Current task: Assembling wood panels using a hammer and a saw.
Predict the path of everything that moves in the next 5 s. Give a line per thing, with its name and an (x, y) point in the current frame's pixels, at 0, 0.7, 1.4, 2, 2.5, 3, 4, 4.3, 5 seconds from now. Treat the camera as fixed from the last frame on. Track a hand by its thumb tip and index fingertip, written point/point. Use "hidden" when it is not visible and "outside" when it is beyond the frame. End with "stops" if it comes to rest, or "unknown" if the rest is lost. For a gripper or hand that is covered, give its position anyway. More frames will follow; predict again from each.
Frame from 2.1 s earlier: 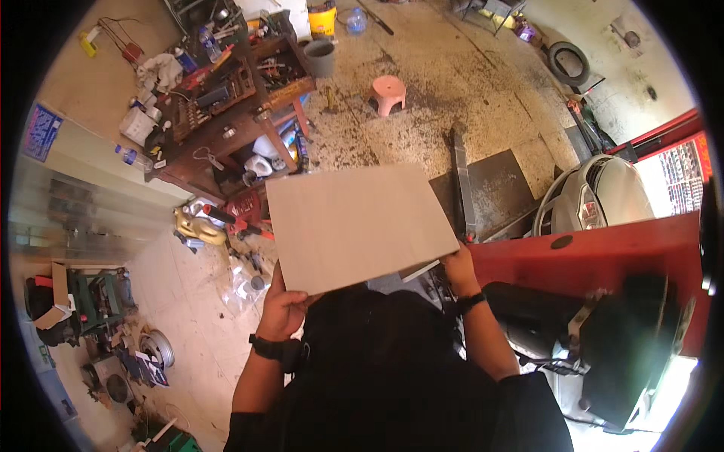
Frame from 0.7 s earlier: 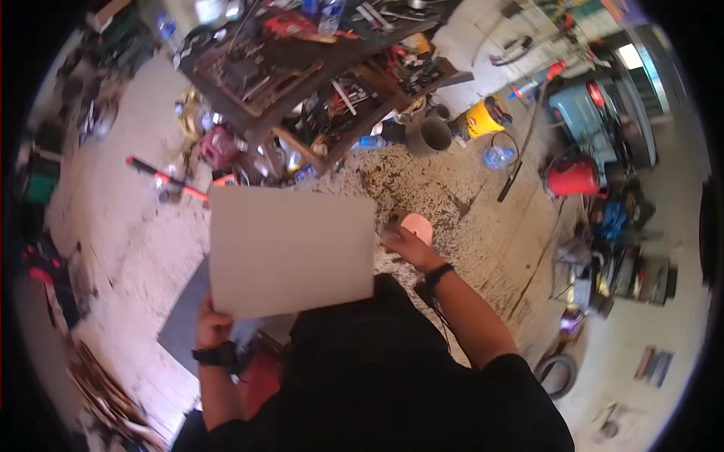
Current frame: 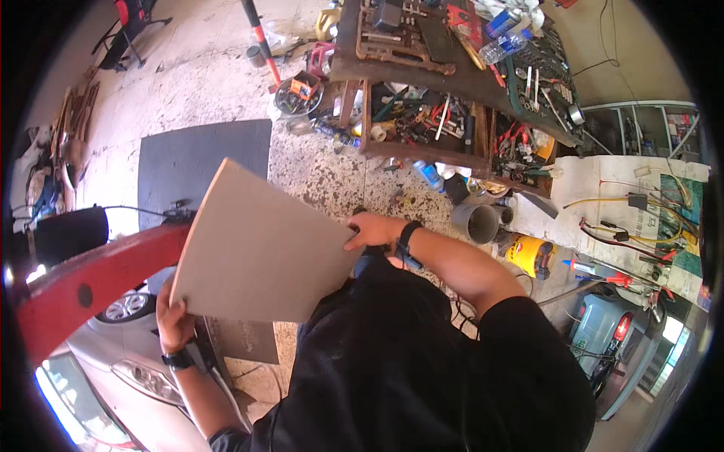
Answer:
L-shaped grey wood panel assembly: (260, 254) (255, 305) (286, 265) (285, 233) (302, 226) (300, 221) (305, 214) stops
yellow-handled hammer: (402, 200) (402, 200) (402, 200) (402, 200) hidden hidden (342, 203) (338, 200) (338, 179)
left hand: (179, 304)/(180, 271) (258, 345)/(250, 334) (282, 298)/(283, 292) (285, 257)/(281, 253) (291, 244)/(293, 243) (298, 240)/(291, 237) (306, 226)/(301, 231) stops
right hand: (345, 249)/(344, 234) (397, 232)/(389, 215) (379, 209)/(382, 210) (394, 193)/(395, 186) (418, 196)/(419, 193) (407, 203)/(404, 200) (362, 211)/(362, 208) (355, 207)/(362, 204) (354, 190)/(363, 189)

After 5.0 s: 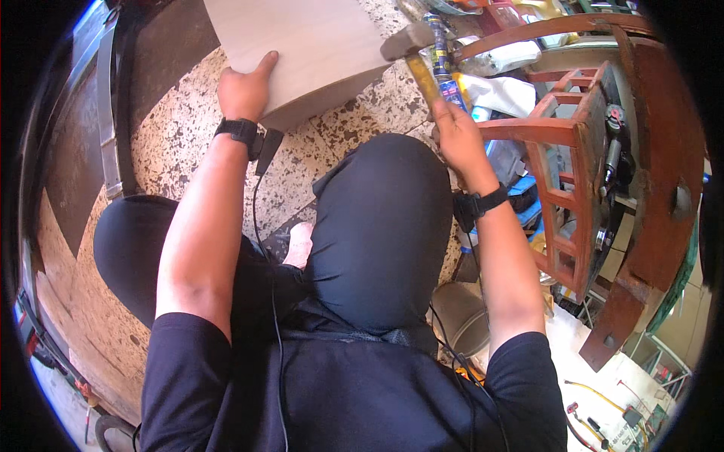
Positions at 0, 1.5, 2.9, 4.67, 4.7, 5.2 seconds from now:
L-shaped grey wood panel assembly: (303, 54) (303, 57) (306, 52) hidden hidden (267, 26)
yellow-handled hammer: (419, 66) (355, 87) (322, 98) hidden hidden hidden
left hand: (274, 56)/(247, 72) (277, 56)/(256, 70) (261, 67)/(259, 74) (95, 51)/outside (81, 60)/(128, 3) (171, 117)/(172, 83)
right hand: (433, 102)/(432, 123) (385, 118)/(398, 129) (368, 123)/(387, 127) (570, 11)/outside outside outside

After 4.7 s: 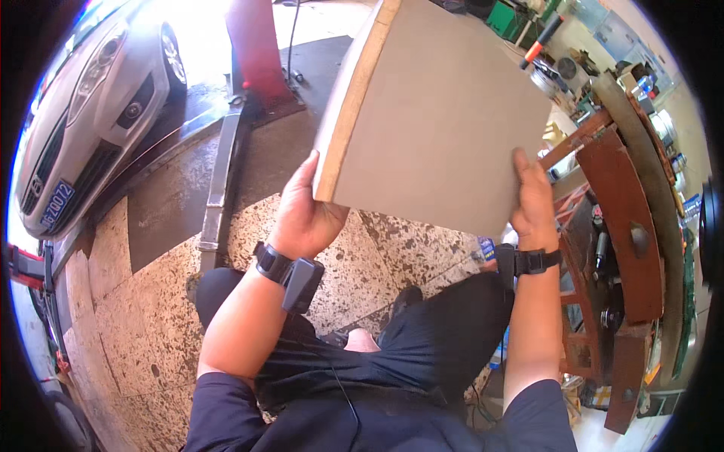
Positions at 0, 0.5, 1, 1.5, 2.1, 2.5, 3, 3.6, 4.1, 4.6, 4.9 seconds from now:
L-shaped grey wood panel assembly: (428, 119) (386, 183) (368, 200) (352, 193) (349, 199) (356, 189) (349, 190) (362, 181) (361, 191) (355, 180) (361, 183)
left hand: (304, 153)/(340, 145) (327, 213)/(322, 194) (315, 221)/(299, 194) (292, 217)/(287, 191) (271, 199)/(291, 190) (316, 245)/(283, 175) (305, 241)/(279, 170) (327, 257)/(287, 168) (342, 261)/(321, 181) (340, 246)/(291, 165) (334, 253)/(289, 169)
right hand: (522, 151)/(508, 140) (467, 150)/(462, 145) (447, 179)/(440, 181) (433, 187)/(427, 179) (432, 195)/(426, 183) (462, 190)/(451, 174) (454, 178)/(439, 175) (475, 175)/(455, 172) (475, 190)/(454, 188) (472, 182)/(448, 178) (474, 177)/(455, 171)

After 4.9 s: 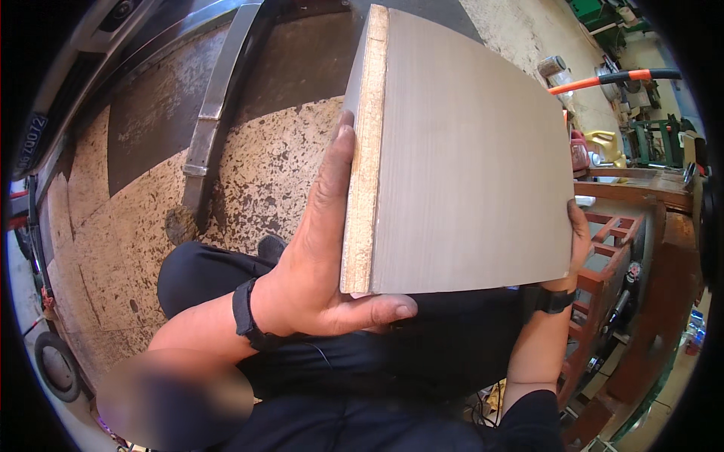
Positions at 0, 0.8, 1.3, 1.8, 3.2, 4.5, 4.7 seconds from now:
L-shaped grey wood panel assembly: (452, 164) (453, 176) (436, 176) (427, 170) (445, 133) (424, 142) (411, 162)
left hand: (409, 309)/(353, 126) (379, 239)/(360, 130) (358, 216)/(352, 126) (364, 205)/(358, 127) (344, 214)/(325, 103) (350, 143)/(338, 125) (362, 167)/(350, 159)
right hand: (574, 205)/(553, 181) (578, 208)/(559, 184) (594, 208)/(563, 169) (575, 189)/(555, 167) (585, 199)/(563, 167) (491, 251)/(484, 180) (421, 229)/(420, 172)

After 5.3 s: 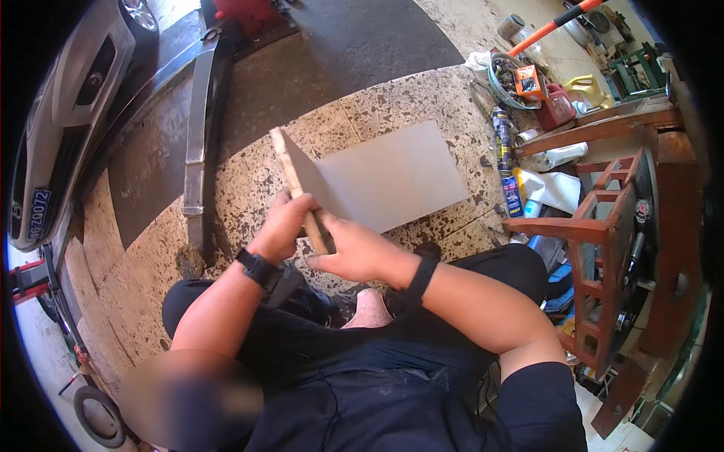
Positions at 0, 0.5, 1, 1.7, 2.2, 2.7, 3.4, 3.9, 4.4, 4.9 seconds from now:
L-shaped grey wood panel assembly: (356, 186) (367, 122) (387, 134) (409, 151) (409, 165) (406, 178) (393, 196) (389, 200) (386, 208) (388, 209)
left hand: (312, 200)/(314, 191) (229, 190)/(252, 160) (181, 169)/(223, 136) outside (433, 408)/(483, 418) (299, 220)/(301, 197) (306, 209)/(282, 187) (313, 210)/(277, 196) (313, 207)/(273, 195) (313, 208)/(279, 188)
right hand: (322, 256)/(324, 210) (414, 187)/(418, 178) (449, 138)/(446, 121) (451, 147)/(442, 140) (441, 155)/(434, 149) (427, 159)/(431, 164) (412, 176)/(417, 179) (405, 188)/(410, 188) (401, 213)/(413, 181) (404, 227)/(405, 208)

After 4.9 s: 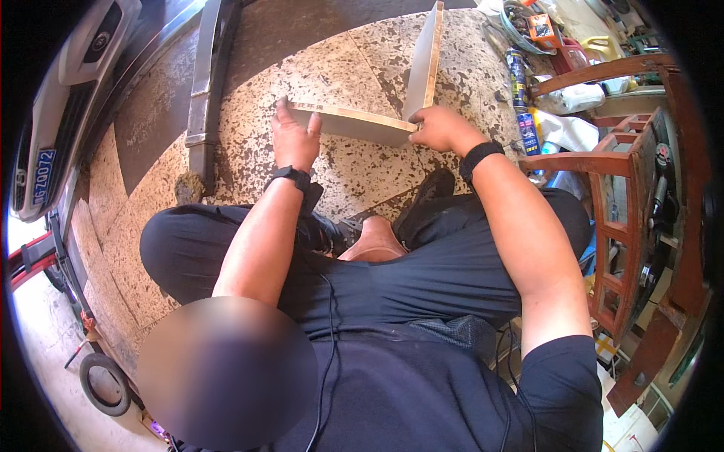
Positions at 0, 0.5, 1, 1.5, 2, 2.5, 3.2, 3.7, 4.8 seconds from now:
L-shaped grey wood panel assembly: (396, 119) (396, 118) (398, 116) (409, 99) (413, 89) (386, 63) (385, 63) (423, 55) (672, 332)
left hand: (316, 116)/(282, 97) (316, 118)/(282, 98) (308, 104)/(286, 105) (321, 129)/(319, 134) (335, 141)/(345, 148) (407, 160)/(401, 143) (285, 101)/(278, 84) (317, 56)/(316, 39) outside/(605, 450)
right hand: (413, 138)/(415, 122) (411, 132)/(418, 99) (411, 116)/(423, 115) (438, 105)/(445, 106) (437, 102)/(439, 108) (414, 121)/(433, 102) (455, 94)/(455, 91) (479, 127)/(468, 85) (558, 384)/(557, 380)

